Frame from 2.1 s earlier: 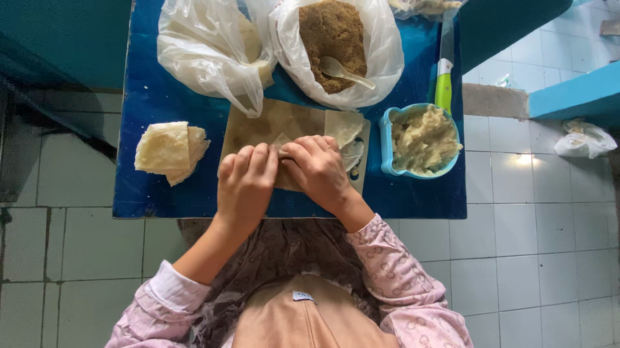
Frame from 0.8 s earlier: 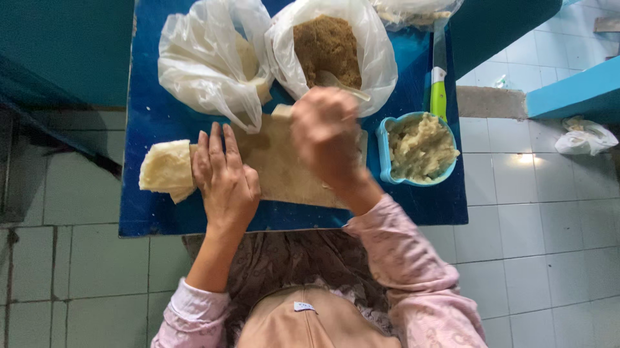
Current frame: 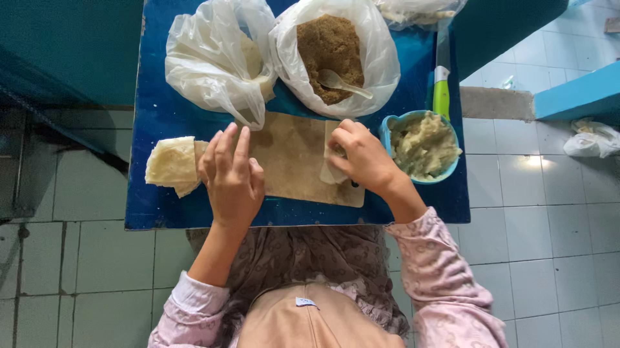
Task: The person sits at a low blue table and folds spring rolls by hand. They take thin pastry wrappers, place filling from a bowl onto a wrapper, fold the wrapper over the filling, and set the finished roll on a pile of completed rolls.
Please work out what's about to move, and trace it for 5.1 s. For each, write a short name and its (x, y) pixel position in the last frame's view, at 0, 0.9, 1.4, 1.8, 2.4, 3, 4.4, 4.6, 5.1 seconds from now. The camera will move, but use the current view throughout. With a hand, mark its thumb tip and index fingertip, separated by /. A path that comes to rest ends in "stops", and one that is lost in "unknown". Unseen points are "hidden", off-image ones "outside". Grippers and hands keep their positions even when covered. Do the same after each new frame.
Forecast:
thin pastry wrapper piece: (333, 171) (279, 151) (315, 203) (320, 214) (306, 184) (300, 184) stops
layered pastry wrapper piece: (332, 132) (350, 118) (338, 138) stops
left hand: (252, 162)/(245, 133) (278, 158)/(277, 148) (283, 175)/(284, 168) (297, 188)/(303, 165) (269, 175)/(281, 163) (283, 173)/(272, 168) (269, 170)/(269, 168) (259, 172)/(260, 157) (306, 207)/(289, 168)
right hand: (330, 153)/(335, 145) (352, 124)/(354, 121) (326, 186)/(326, 174) (321, 186)/(313, 184) (324, 174)/(311, 167) (410, 186)/(413, 178) (319, 177)/(306, 147) (322, 174)/(307, 148) (307, 170)/(284, 147)

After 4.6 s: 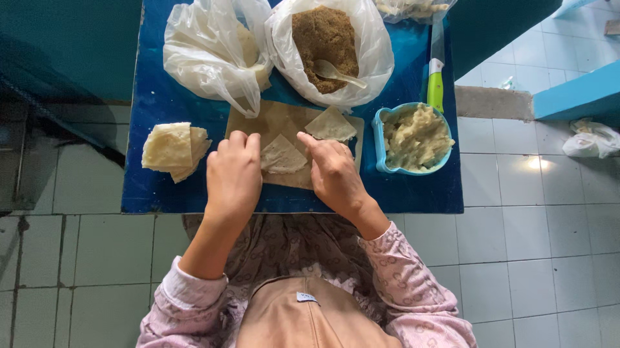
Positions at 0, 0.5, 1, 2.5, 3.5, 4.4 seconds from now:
thin pastry wrapper piece: (282, 157) (282, 157) (282, 157) (282, 157) (282, 157) (166, 199)
thin pastry wrapper piece: hidden hidden hidden (297, 162) (302, 172) (266, 123)
layered pastry wrapper piece: (330, 125) (330, 125) (320, 126) (322, 153) (338, 129) (338, 129)
left hand: (254, 159)/(256, 145) (301, 196)/(284, 156) (301, 196)/(279, 153) (272, 163)/(281, 160) (281, 183)/(284, 156) (173, 206)/(167, 201)
right hand: (316, 162)/(301, 135) (302, 158)/(279, 135) (332, 142)/(327, 107) (346, 156)/(356, 130) (321, 175)/(334, 125) (286, 121)/(309, 80)

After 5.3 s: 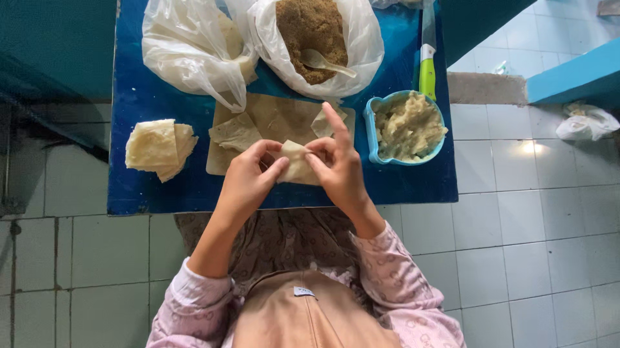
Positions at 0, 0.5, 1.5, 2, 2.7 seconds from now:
thin pastry wrapper piece: (295, 161) (282, 161) stops
layered pastry wrapper piece: (325, 123) (325, 123) (300, 173) (276, 159) (253, 153)
left hand: (283, 162)/(279, 150) (272, 154)/(266, 147) (289, 169)/(304, 164) (276, 172)/(282, 157) (225, 176)/(229, 167)
right hand: (307, 158)/(328, 108) (322, 146)/(339, 103) (300, 169)/(317, 120) (284, 175)/(305, 120) (302, 131)/(322, 96)

